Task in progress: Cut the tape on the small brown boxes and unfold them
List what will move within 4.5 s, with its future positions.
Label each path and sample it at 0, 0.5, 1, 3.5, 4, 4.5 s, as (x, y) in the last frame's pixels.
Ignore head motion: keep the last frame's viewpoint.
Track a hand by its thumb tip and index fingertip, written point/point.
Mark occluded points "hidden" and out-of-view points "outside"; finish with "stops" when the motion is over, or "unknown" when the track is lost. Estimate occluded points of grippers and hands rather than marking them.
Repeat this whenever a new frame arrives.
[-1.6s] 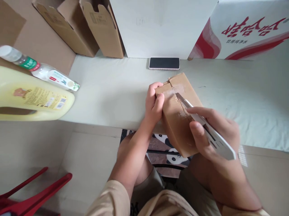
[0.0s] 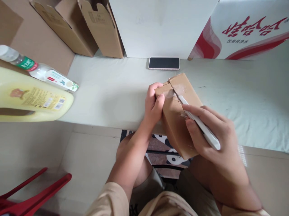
white utility knife: (199, 122) (200, 121) (198, 119) (238, 157) (239, 160) (240, 162)
right hand: (188, 121)/(179, 111) (189, 120)/(181, 109) (187, 119)/(182, 106) (236, 140)/(214, 146) unknown

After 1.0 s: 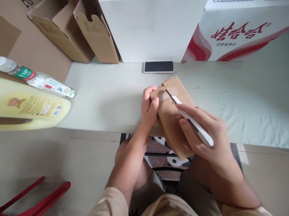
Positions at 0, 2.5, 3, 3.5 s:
white utility knife: (192, 120) (228, 154) (230, 157) (232, 160)
right hand: (181, 121)/(175, 109) (224, 139)/(206, 145) unknown

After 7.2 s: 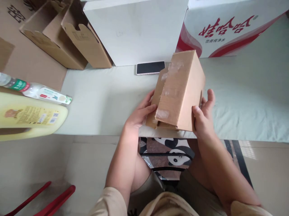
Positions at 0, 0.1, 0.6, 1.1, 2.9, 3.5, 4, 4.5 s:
small brown taped box: (178, 91) (177, 90) (167, 91) (172, 89) (164, 123) (161, 116) (159, 93) (159, 85)
left hand: (157, 104)/(157, 91) (149, 95)/(151, 91) (143, 93)/(141, 92) unknown
right hand: (191, 105)/(208, 88) (201, 103)/(214, 89) (181, 114)/(200, 90) (191, 106)/(203, 96) (205, 104)/(201, 103) (222, 97)/(205, 103) (199, 100)/(193, 99) (194, 102)/(189, 102)

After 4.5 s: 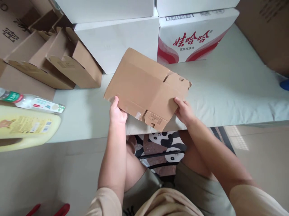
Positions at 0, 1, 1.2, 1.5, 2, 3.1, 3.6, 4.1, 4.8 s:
small brown taped box: (147, 89) (229, 47) stops
small brown taped box: (75, 62) (75, 62) (75, 62) (75, 62) (75, 62) (143, 129) (145, 121) (143, 118) (146, 117)
left hand: (117, 94)/(121, 94) (129, 92)/(137, 99) (127, 94)/(136, 100) (109, 98)/(122, 104) (99, 98)/(107, 112) (123, 103)/(134, 107) (132, 107)/(133, 100) (124, 105)/(129, 104) (146, 128)/(149, 110)

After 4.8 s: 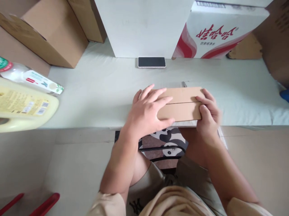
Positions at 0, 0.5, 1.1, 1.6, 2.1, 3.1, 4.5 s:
small brown taped box: (178, 104) (175, 100) (179, 99) (168, 103) (173, 100) (187, 100) (203, 101)
white utility knife: (184, 85) (184, 85) (184, 85) (184, 85) (184, 85) (189, 108) (232, 97)
left hand: (168, 118)/(172, 99) (160, 122)/(162, 96) (170, 126)/(167, 121) (165, 124)/(170, 122) (186, 119)/(170, 103) (205, 128)/(200, 114) (220, 130)/(221, 115)

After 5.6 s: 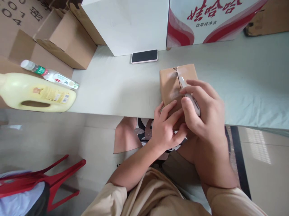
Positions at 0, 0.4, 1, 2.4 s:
white utility knife: (189, 96) (206, 101) (193, 100) (202, 106)
right hand: (182, 99)/(177, 95) (197, 102)/(193, 101) (184, 102)/(181, 96) (191, 102)/(191, 104)

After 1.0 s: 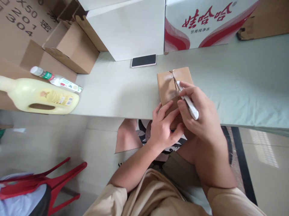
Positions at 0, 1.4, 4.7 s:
white utility knife: (187, 100) (193, 105) (190, 121)
right hand: (179, 102)/(176, 97) (185, 102)/(185, 104) (177, 114)/(182, 122)

